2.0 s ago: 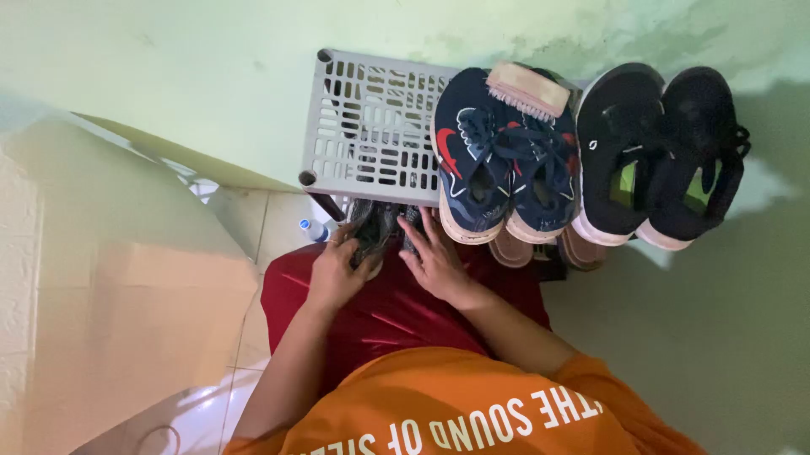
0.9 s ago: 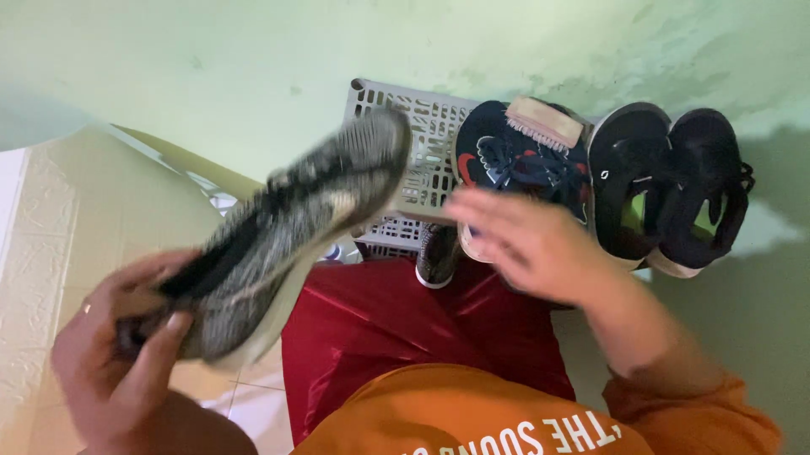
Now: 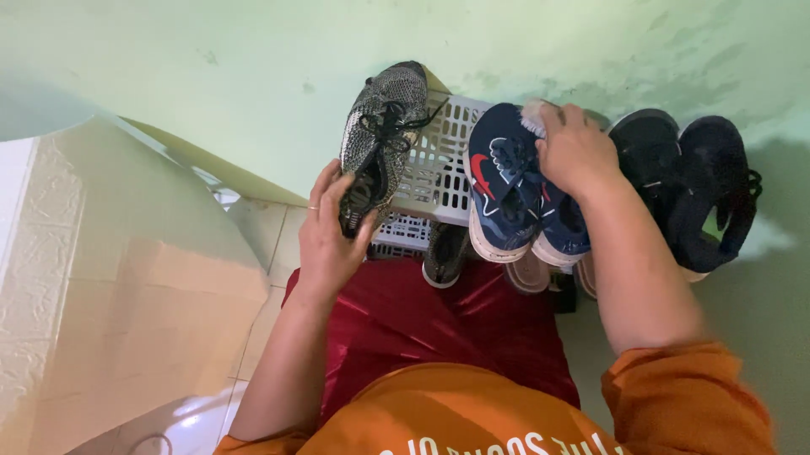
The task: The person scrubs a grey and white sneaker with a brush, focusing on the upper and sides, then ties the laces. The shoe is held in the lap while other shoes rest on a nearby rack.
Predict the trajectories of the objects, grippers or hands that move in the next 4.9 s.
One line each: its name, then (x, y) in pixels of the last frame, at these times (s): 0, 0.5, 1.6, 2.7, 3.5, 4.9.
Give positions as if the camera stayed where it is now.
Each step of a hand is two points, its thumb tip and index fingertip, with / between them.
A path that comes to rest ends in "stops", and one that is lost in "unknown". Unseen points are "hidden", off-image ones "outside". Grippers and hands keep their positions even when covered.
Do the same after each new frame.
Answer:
grey and white knit sneaker: (380, 142) (389, 137) (379, 171) (372, 169) (371, 165) (358, 157)
pale pink scrub brush: (547, 120) (542, 115) (378, 136) (367, 128) (373, 107) (340, 191)
left hand: (372, 212)/(353, 177) (376, 219)/(374, 193) (365, 229)/(324, 184) (351, 222)/(299, 168) (338, 204)/(333, 182) (307, 210)/(314, 196)
right hand: (538, 147)/(544, 110) (547, 137)/(546, 97) (388, 147)/(359, 128) (380, 155)/(351, 134) (381, 130)/(358, 110) (358, 203)/(325, 192)

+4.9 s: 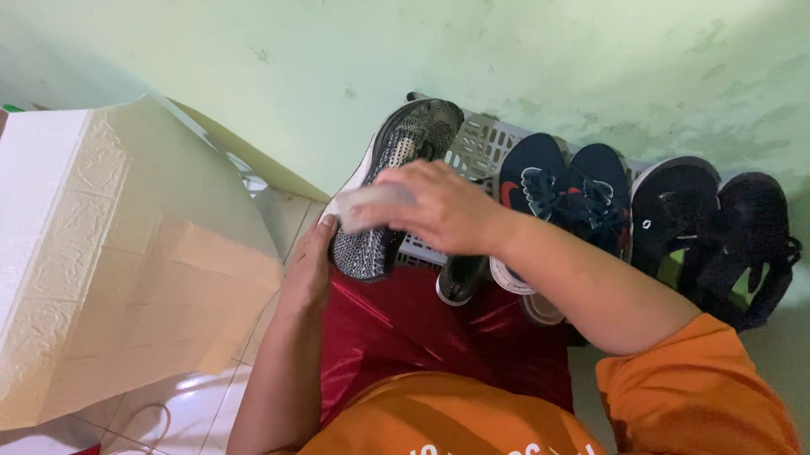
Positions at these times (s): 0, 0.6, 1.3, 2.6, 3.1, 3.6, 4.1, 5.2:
grey and white knit sneaker: (392, 171) (384, 206) (386, 172) (385, 198) (391, 196) (389, 202) (381, 188) (400, 170)
pale pink scrub brush: (373, 205) (364, 200) (354, 230) (381, 170) (445, 105) (402, 153) (377, 187) (363, 232)
left hand: (337, 216)/(344, 202) (342, 228)/(351, 218) (318, 211)/(344, 215) (345, 219)/(348, 191) (347, 231)/(353, 201) (351, 232)/(354, 202) (341, 231)/(332, 189) (374, 251)/(354, 196)
right hand: (389, 218)/(359, 204) (377, 215)/(344, 209) (373, 234)/(334, 241) (386, 183)/(354, 177) (451, 123)/(430, 105) (404, 172)/(377, 166) (392, 208)/(358, 185) (386, 249)/(350, 241)

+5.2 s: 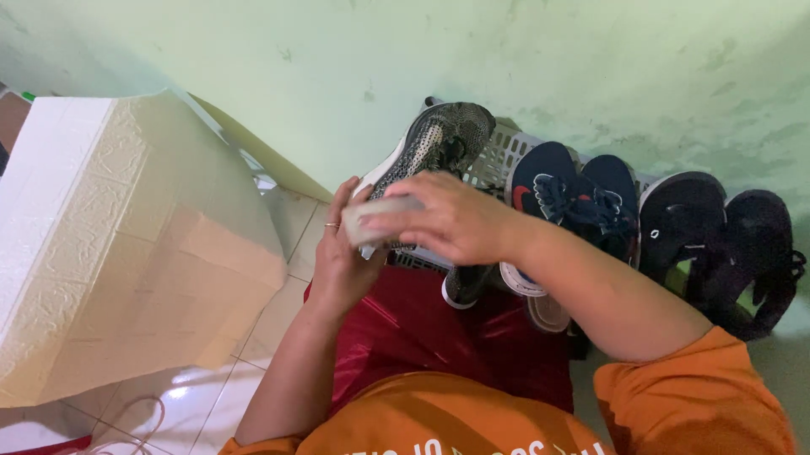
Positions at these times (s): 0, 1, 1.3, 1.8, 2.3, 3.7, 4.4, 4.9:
grey and white knit sneaker: (418, 164) (406, 186) (409, 197) (413, 190) (410, 166) (390, 174) (384, 182) (382, 184)
pale pink scrub brush: (381, 219) (427, 154) (443, 137) (449, 131) (398, 198) (384, 210) (433, 173) (401, 182)
left hand: (387, 242)/(372, 186) (383, 246)/(363, 197) (388, 254)/(385, 207) (389, 247)/(381, 200) (381, 238)/(364, 182) (326, 204)/(331, 196) (317, 207)/(326, 205) (322, 213)/(331, 208)
right hand: (403, 236)/(368, 226) (435, 174)/(413, 159) (455, 155)/(430, 139) (456, 157)/(434, 129) (417, 215)/(383, 199) (387, 231)/(383, 199) (435, 193)/(424, 173) (403, 198)/(388, 176)

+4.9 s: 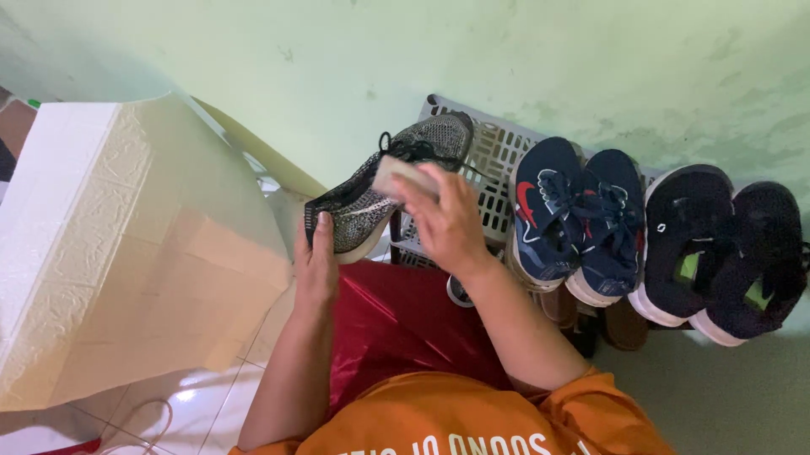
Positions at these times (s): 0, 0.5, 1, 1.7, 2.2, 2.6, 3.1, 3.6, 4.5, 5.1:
grey and white knit sneaker: (386, 183) (384, 176) (378, 179) (381, 178) (396, 185) (388, 185) (388, 182) (390, 186) (398, 189) (400, 207)
pale pink scrub brush: (405, 181) (382, 205) (443, 156) (441, 158) (394, 191) (429, 167) (403, 189) (414, 181) (397, 193) (444, 145)
left hand: (327, 213)/(336, 208) (292, 204)/(317, 203) (304, 211)/(319, 208) (312, 210)/(322, 213) (348, 221)/(349, 217) (322, 209)/(332, 205) (312, 208)/(330, 214) (344, 220)/(334, 201) (363, 244)/(342, 192) (352, 274)/(371, 213)
right hand: (407, 196)/(392, 175) (383, 229)/(364, 210) (445, 175)/(435, 153) (442, 175)/(432, 153) (399, 206)/(381, 188) (433, 187)/(424, 167) (403, 207)/(390, 187) (420, 208)/(402, 189) (411, 213)/(390, 190) (444, 171)/(433, 140)

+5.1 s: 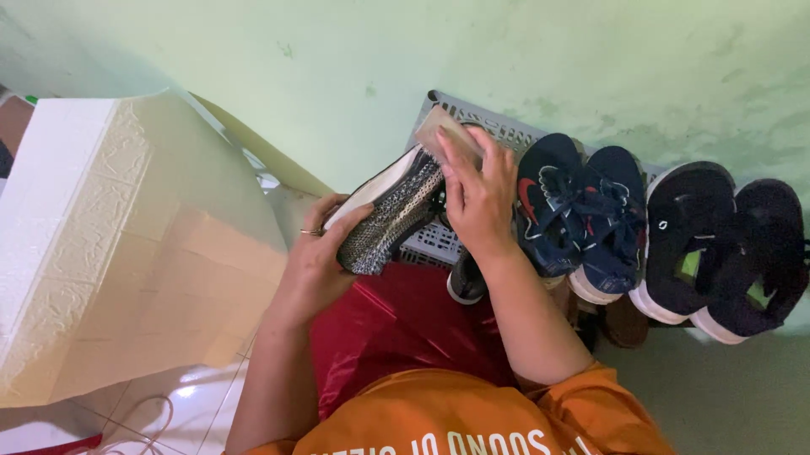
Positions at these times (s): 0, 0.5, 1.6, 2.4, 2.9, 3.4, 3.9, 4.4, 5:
grey and white knit sneaker: (402, 200) (402, 201) (396, 176) (388, 168) (385, 178) (387, 192) (403, 188) (393, 202) (395, 203)
pale pink scrub brush: (447, 136) (441, 138) (362, 210) (381, 197) (443, 142) (424, 131) (361, 191) (464, 121) (380, 178)
left hand: (354, 267)/(373, 205) (370, 240)/(356, 195) (344, 227)/(325, 183) (330, 219)/(315, 186) (329, 221)/(313, 186) (340, 228)/(324, 190) (354, 239)/(331, 204) (349, 237)/(338, 195) (356, 238)/(339, 210)
right hand: (447, 163)/(436, 132) (442, 160)/(429, 130) (372, 226)/(349, 212) (387, 211)/(365, 197) (446, 165)/(436, 142) (424, 150)/(408, 127) (377, 205)/(344, 189) (461, 143)/(453, 112) (386, 194)/(361, 177)

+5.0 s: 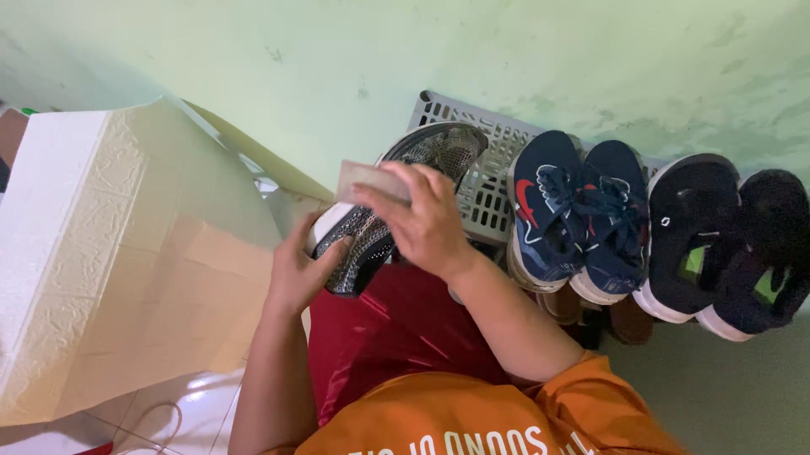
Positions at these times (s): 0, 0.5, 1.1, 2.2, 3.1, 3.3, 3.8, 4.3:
grey and white knit sneaker: (390, 209) (381, 205) (378, 206) (383, 207) (383, 215) (385, 212) (388, 221) (379, 231)
pale pink scrub brush: (372, 186) (440, 121) (435, 127) (399, 168) (417, 139) (445, 127) (403, 146) (371, 185)
left hand: (352, 246)/(333, 218) (345, 242)/(331, 221) (344, 243)/(335, 232) (362, 222)/(353, 197) (364, 233)/(350, 210) (364, 233)/(342, 205) (373, 244)/(354, 199) (374, 246)/(356, 211)
right hand: (379, 202)/(353, 186) (443, 144)/(437, 118) (437, 148)/(428, 123) (404, 185)/(385, 167) (420, 158)/(404, 135) (447, 149)/(439, 122) (406, 165)/(384, 148) (377, 202)/(349, 187)

